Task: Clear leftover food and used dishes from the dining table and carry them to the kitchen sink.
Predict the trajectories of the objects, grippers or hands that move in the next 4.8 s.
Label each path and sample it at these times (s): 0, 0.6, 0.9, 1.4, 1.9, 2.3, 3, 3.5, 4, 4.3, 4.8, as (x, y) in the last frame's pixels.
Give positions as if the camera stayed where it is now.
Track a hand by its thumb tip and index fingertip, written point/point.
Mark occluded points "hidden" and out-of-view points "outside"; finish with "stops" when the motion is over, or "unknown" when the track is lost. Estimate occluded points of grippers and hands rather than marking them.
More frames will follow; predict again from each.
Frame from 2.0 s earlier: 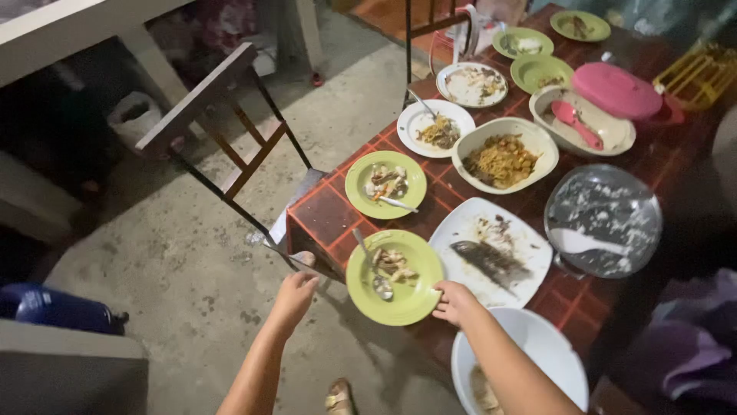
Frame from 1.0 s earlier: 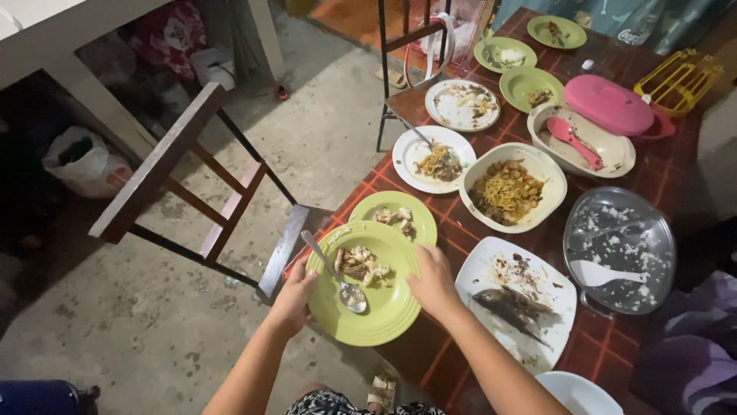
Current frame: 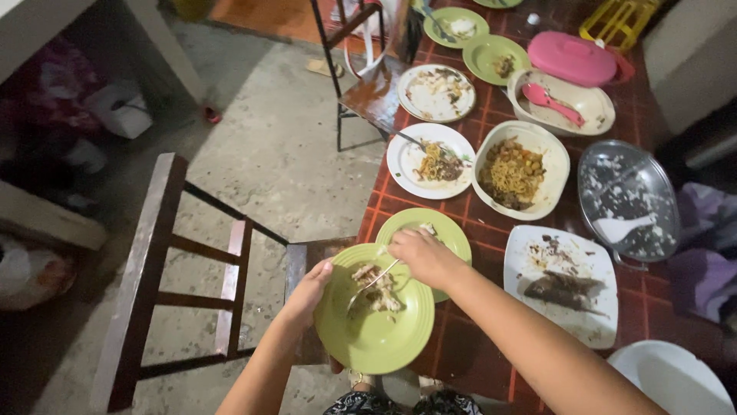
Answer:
green plate: (374, 309) (356, 299) (354, 297) (382, 275) (394, 272) (393, 279) (366, 269) (330, 283) (355, 289) (361, 302) (372, 335)
metal spoon: (374, 282) (430, 267) (428, 268) (438, 259) (418, 259) (415, 251) (439, 255) (422, 266) (387, 283) (398, 300) (403, 340)
metal spoon: (444, 275) (438, 268) (437, 271) (441, 266) (425, 262) (420, 255) (441, 259) (421, 268) (384, 293) (395, 313) (402, 354)
left hand: (330, 263)/(346, 260) (306, 272)/(318, 267) (306, 275)/(319, 269) (344, 250)/(350, 246) (357, 241)/(359, 240) (363, 242)/(364, 239) (323, 240)/(326, 236) (279, 262)/(291, 260) (301, 270)/(318, 269) (309, 276)/(324, 275) (331, 297)/(344, 299)
right hand: (405, 258)/(397, 258) (459, 277)/(466, 271) (461, 281)/(463, 276) (466, 281)/(469, 292) (447, 280)/(451, 282) (432, 271)/(429, 276) (466, 265)/(471, 270) (445, 284)/(441, 287) (401, 292)/(409, 295) (438, 288)/(447, 298) (468, 276)/(469, 273)

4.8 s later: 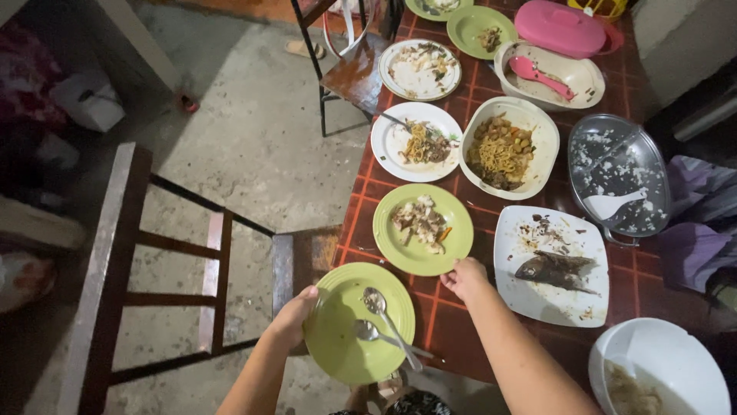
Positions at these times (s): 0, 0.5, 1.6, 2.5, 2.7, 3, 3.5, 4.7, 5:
green plate: (359, 323) (370, 302) (415, 297) (415, 297) (415, 297) (415, 297) (415, 297) (415, 297) (456, 317)
green plate: (423, 229) (404, 230) (163, 163) (252, 83) (265, 85) (275, 82) (298, 33) (414, 46) (458, 53)
metal spoon: (390, 326) (402, 302) (435, 288) (435, 288) (435, 288) (435, 288) (435, 288) (435, 288) (485, 313)
metal spoon: (389, 340) (399, 311) (437, 303) (437, 303) (437, 303) (437, 303) (437, 303) (437, 303) (487, 324)
wood and metal chair: (205, 282) (205, 282) (205, 282) (252, 251) (255, 254) (255, 256) (269, 236) (377, 196) (377, 196)
left hand: (314, 287)/(328, 288) (319, 280)/(312, 279) (68, 142)/(106, 146) (205, 39)/(227, 50) (220, 38)/(239, 50) (233, 36)/(251, 46) outside outside/(398, 2) outside/(441, 10)
right hand: (454, 259)/(455, 257) (441, 260)/(442, 260) (225, 195)/(213, 197) (254, 209)/(259, 224) (253, 216)/(249, 232) (258, 221)/(263, 245) (276, 208)/(270, 226) (429, 236)/(438, 246) (443, 254)/(452, 258)

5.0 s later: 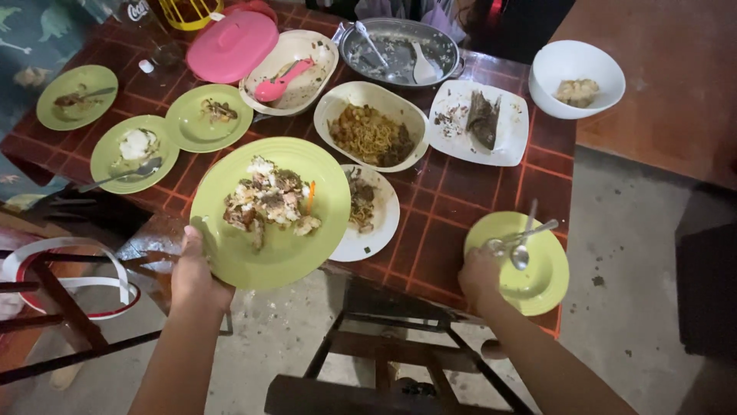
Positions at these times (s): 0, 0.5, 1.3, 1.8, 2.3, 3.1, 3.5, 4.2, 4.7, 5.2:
green plate: (517, 263) (474, 196) stops
green plate: (271, 212) (242, 196) (272, 182) (283, 167) (293, 162) (291, 157) (294, 155) (277, 133) (282, 148) (327, 174)
metal spoon: (518, 236) (476, 185) stops
metal spoon: (525, 236) (468, 172) stops
metal fork: hidden hidden (346, 223) (275, 172) (319, 179) (320, 170) (326, 173) (319, 185) (434, 219) (473, 220)
left hand: (189, 231)/(206, 224) (171, 214)/(184, 209) (223, 167)/(235, 167) (242, 145)/(251, 150) (272, 129)/(282, 138) (278, 118)/(286, 129) (282, 117)/(289, 128) (275, 97)/(277, 108) (262, 103)/(275, 112) (302, 131)/(312, 141)
right hand: (470, 267)/(474, 259) (359, 227)/(361, 218) (345, 233)/(353, 232) (275, 196)/(270, 174) (306, 195)/(308, 179) (311, 200)/(317, 184) (321, 194)/(326, 176) (316, 205)/(322, 193) (415, 233)/(422, 227) (468, 254)/(465, 253)

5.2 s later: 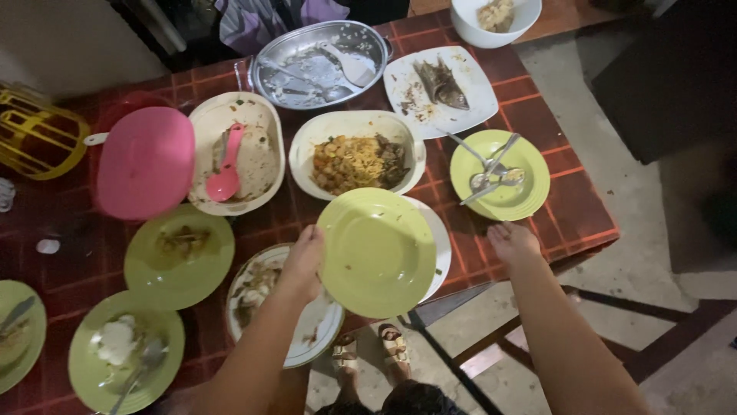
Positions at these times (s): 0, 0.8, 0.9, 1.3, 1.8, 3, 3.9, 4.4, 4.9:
green plate: (500, 175) (523, 185) (516, 194) (507, 198) stops
green plate: (375, 252) (488, 203) (493, 199) hidden hidden hidden hidden hidden hidden
metal spoon: (494, 163) (514, 173) (507, 183) (496, 186) stops
metal spoon: (474, 153) (491, 168) (485, 177) (473, 176) stops
metal fork: (491, 188) (515, 201) (509, 210) (502, 204) (502, 204) (357, 275) (361, 259) (339, 283) (379, 254)
white gold-rimmed plate: (284, 305) (284, 305) (284, 305) (284, 305) (284, 305) (331, 281) (340, 298) (340, 295) (334, 295)
left hand: (318, 226)/(330, 226) (454, 204)/(461, 205) (468, 215)/(473, 217) (415, 230)/(416, 224) (237, 320)/(225, 323) (284, 238)/(297, 238) (304, 241)/(316, 248) (306, 233)/(317, 234) (307, 230)/(321, 236)
right hand: (509, 222)/(502, 221) (545, 226)/(542, 218) (538, 226)/(536, 220) (536, 224)/(553, 210) (474, 218)/(488, 222) (396, 300)/(378, 284) (389, 292)/(368, 272) (365, 314)/(346, 290) (389, 287)/(382, 266)

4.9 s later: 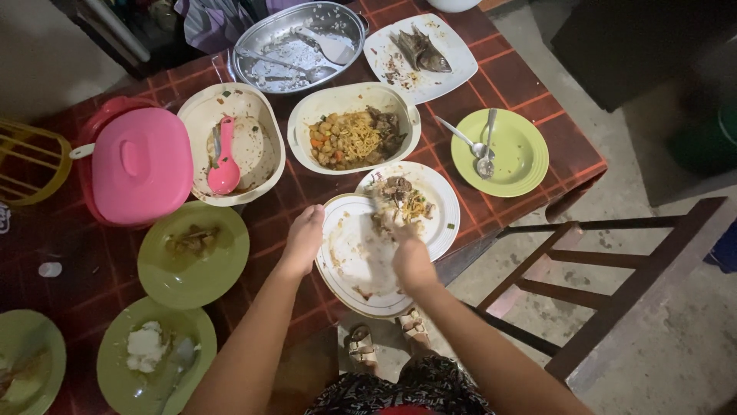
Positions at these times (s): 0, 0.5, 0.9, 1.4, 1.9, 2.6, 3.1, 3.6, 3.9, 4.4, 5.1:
metal fork: (391, 219) (364, 250) (364, 254) (358, 225) (374, 278) (412, 244) (374, 229) (343, 228) (403, 225) (418, 223) (433, 234)
white gold-rimmed plate: (367, 255) (365, 248) (357, 242) (357, 241) (346, 231) (343, 231) (347, 234) (355, 239) (338, 237) (314, 231) (319, 240)
left hand: (319, 206)/(331, 211) (319, 200)/(329, 207) (306, 195)/(315, 204) (309, 192)/(317, 202) (295, 187)/(304, 194) (283, 189)/(293, 194) (291, 191)/(299, 196) (301, 194)/(311, 201) (282, 196)/(287, 198) (248, 200)/(259, 205) (243, 219)/(246, 215)
right hand: (408, 248)/(396, 231) (389, 276)/(372, 256) (399, 282)/(381, 265) (389, 254)/(371, 235) (401, 301)/(384, 281) (441, 263)/(426, 246) (418, 256)/(392, 231) (382, 266)/(353, 240) (424, 254)/(410, 233) (435, 245)/(430, 227) (460, 220)/(458, 225)

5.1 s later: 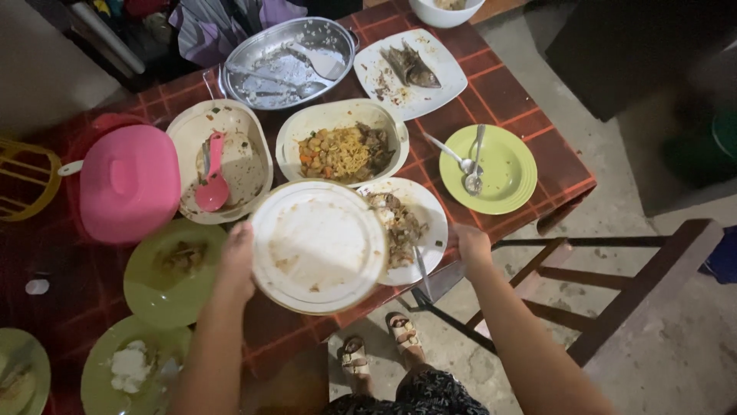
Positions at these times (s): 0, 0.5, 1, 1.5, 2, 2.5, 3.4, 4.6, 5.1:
green plate: (488, 169) (502, 150) (543, 127) (522, 153) (513, 144) stops
metal spoon: (476, 160) (491, 140) (529, 122) (510, 147) (500, 136) stops
metal spoon: (450, 152) (465, 133) (503, 120) (485, 145) (474, 135) stops
white gold-rimmed plate: (317, 246) (393, 213) (477, 170) (494, 160) stops
green plate: (138, 371) (138, 371) (138, 371) (138, 371) (138, 371) (168, 350) (325, 269) (379, 215) (374, 206)
metal spoon: (168, 380) (168, 380) (168, 380) (168, 380) (168, 380) (185, 372) (350, 267) (382, 239) (420, 204)
left hand: (241, 225)/(245, 220) (334, 197)/(343, 196) (441, 163)/(440, 164) (473, 169)/(459, 163) (216, 311)/(207, 305) (132, 407)/(137, 406) (346, 314)/(329, 303) (370, 243)/(358, 227) (362, 232)/(355, 213)
right hand: (458, 227)/(456, 231) (511, 189)/(505, 191) (562, 161)/(558, 161) (545, 180)/(541, 181) (363, 235)/(359, 223) (274, 313)/(270, 306) (363, 308)/(379, 273) (416, 247)/(404, 239) (451, 224)/(436, 213)

